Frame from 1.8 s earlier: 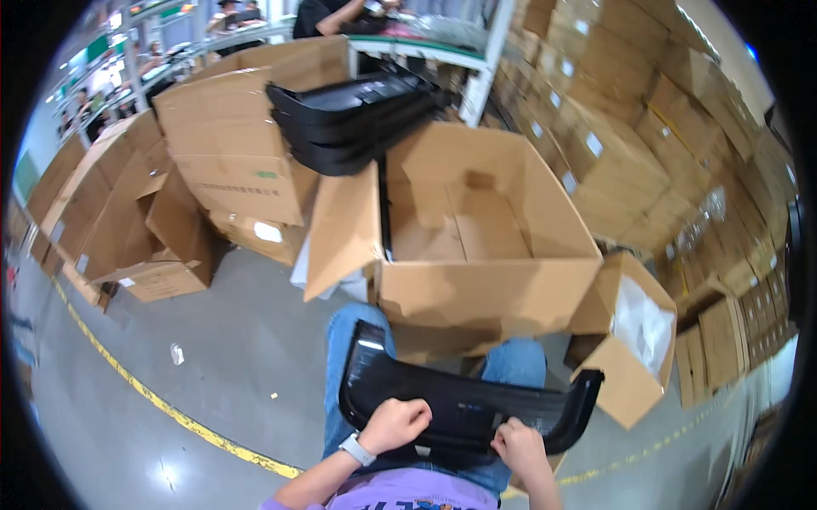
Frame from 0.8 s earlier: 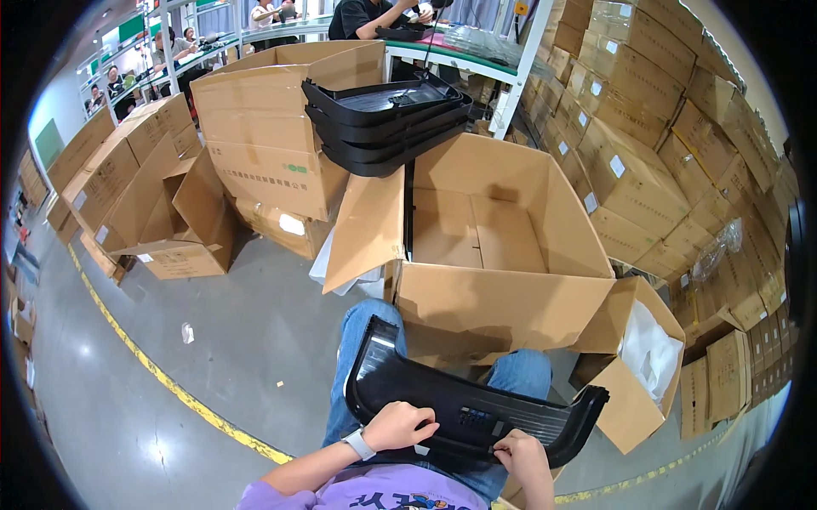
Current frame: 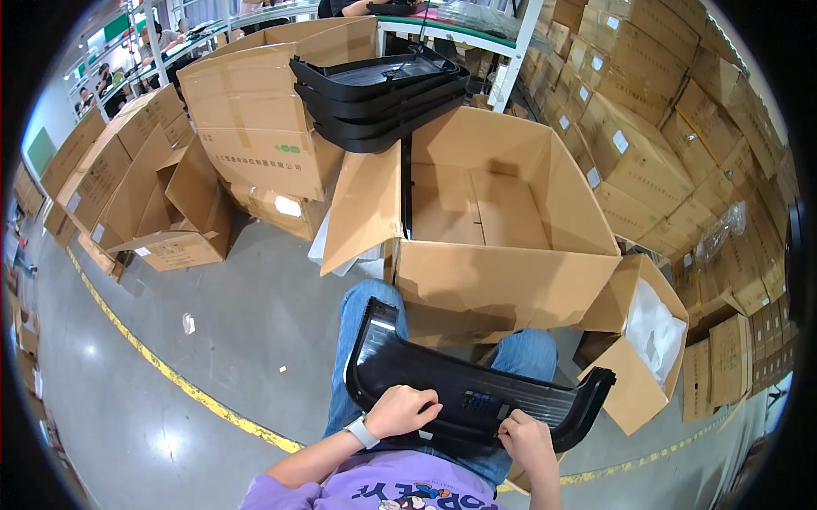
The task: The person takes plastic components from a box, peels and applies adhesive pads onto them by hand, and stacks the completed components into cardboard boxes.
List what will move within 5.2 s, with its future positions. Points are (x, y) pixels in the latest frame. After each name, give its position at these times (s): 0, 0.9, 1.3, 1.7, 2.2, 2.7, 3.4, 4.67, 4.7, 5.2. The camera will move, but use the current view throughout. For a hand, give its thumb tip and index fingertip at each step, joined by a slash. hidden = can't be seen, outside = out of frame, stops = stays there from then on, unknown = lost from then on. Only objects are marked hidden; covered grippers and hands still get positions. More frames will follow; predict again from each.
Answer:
black curved plastic panel: (470, 398) (467, 387) (471, 137) (390, 38) (386, 61) (358, 67) (353, 119) (348, 180) (371, 181) (359, 191)
left hand: (441, 407)/(432, 406) (422, 426)/(405, 411) (399, 187)/(354, 176) (392, 60)/(386, 54) (397, 68)/(381, 65) (409, 212)/(397, 200) (367, 156)/(358, 150) (364, 193)/(361, 197) (367, 199)/(363, 203) (316, 249)/(315, 253)
right hand: (504, 435)/(506, 433) (597, 428)/(602, 423) (643, 442)/(633, 444) (639, 389)/(632, 385) (491, 292)/(489, 292) (473, 289)/(469, 285) (498, 284)/(499, 280) (473, 281)/(473, 277) (475, 280)/(474, 275) (454, 288)/(450, 289)

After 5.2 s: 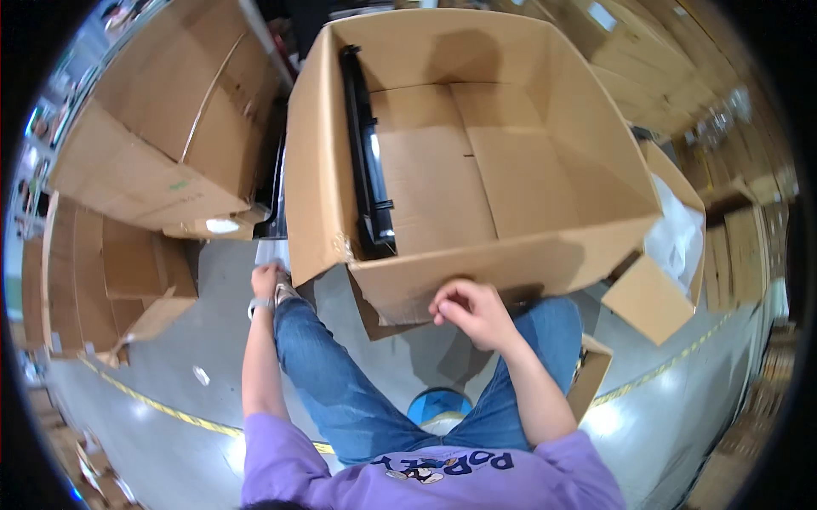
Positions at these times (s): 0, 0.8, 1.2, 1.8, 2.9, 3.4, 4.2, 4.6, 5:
black curved plastic panel: (271, 172) (271, 172) (271, 172) (271, 172) (271, 172) (271, 172) (299, 157) (294, 114) (392, 87)
black curved plastic panel: hidden hidden hidden hidden hidden hidden (274, 166) (274, 166) (293, 154)
large open cardboard box: (466, 166) (478, 172) (559, 150) (530, 91) stops
left hand: (275, 262)/(277, 265) (355, 179)/(352, 193) (606, 251)/(599, 248) (400, 324)/(407, 330) (358, 266)/(356, 279) (322, 311)/(325, 321) (268, 180)/(271, 188) (253, 167)/(259, 172) (300, 170)/(278, 170)
right hand: (443, 306)/(438, 308) (494, 325)/(483, 327) (485, 365)/(479, 361) (470, 350)/(459, 349) (436, 206)/(437, 185) (384, 380)/(387, 379) (313, 229)/(338, 225) (306, 203)/(321, 194) (414, 217)/(428, 210)

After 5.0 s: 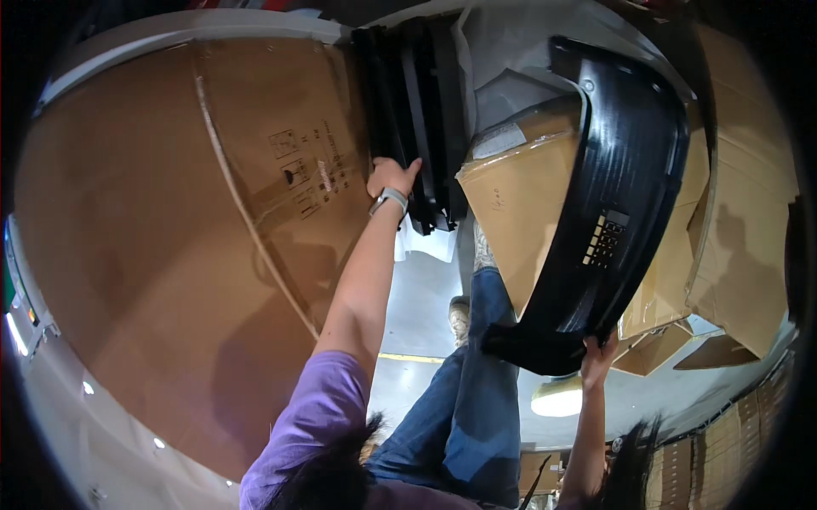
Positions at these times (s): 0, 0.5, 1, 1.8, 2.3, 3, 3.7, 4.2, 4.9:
black curved plastic panel: (615, 217) (596, 201) (594, 205) (475, 226) (666, 433) hidden outside (110, 427) (167, 286)
black curved plastic panel: (387, 127) (384, 135) (408, 156) (392, 202) (467, 400) (111, 458) (268, 197) (257, 274) hidden
left hand: (415, 164)/(381, 166) (392, 153)/(384, 158) (404, 171)/(393, 175) (383, 195)/(372, 203) (428, 416)/(412, 387) (117, 439)/(117, 427) (273, 224)/(269, 208) (210, 247)/(220, 242) (135, 367)/(142, 368)
right hand: (588, 337)/(601, 309) (574, 322)/(578, 301) (573, 318)/(577, 288) (533, 281)/(527, 261) (630, 438)/(646, 400) unknown

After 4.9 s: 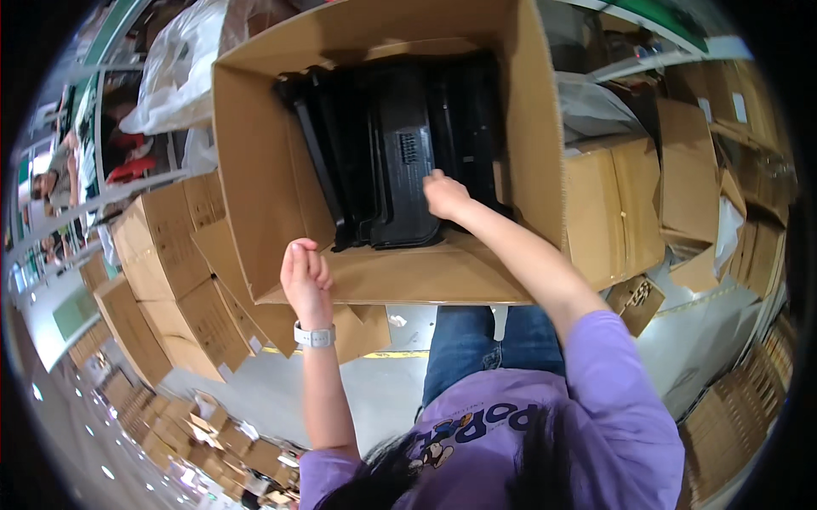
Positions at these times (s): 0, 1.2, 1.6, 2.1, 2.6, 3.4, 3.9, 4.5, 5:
black curved plastic panel: (406, 159) hidden hidden hidden hidden hidden hidden (455, 166) hidden
black curved plastic panel: hidden (472, 136) (470, 134) (474, 143) (482, 141) (502, 143) (595, 118) (588, 161) (480, 153)
black curved plastic panel: hidden (524, 126) (524, 128) (525, 134) (534, 131) (557, 131) (705, 175) (676, 149) (528, 65)
left hand: (296, 244)/(314, 244) (503, 161)/(487, 158) (479, 136)/(470, 132) (484, 135)/(476, 136) (500, 132)/(490, 132) (523, 141)/(513, 141) (614, 127)/(602, 126) (624, 146)/(607, 146) (452, 34)/(475, 46)
right hand: (430, 201)/(428, 188) (515, 144)/(536, 136) (520, 140)/(532, 134) (519, 139)/(532, 135) (531, 143)/(540, 136) (557, 144)/(564, 136) (712, 212)/(715, 194) (716, 167)/(699, 128) (535, 3)/outside

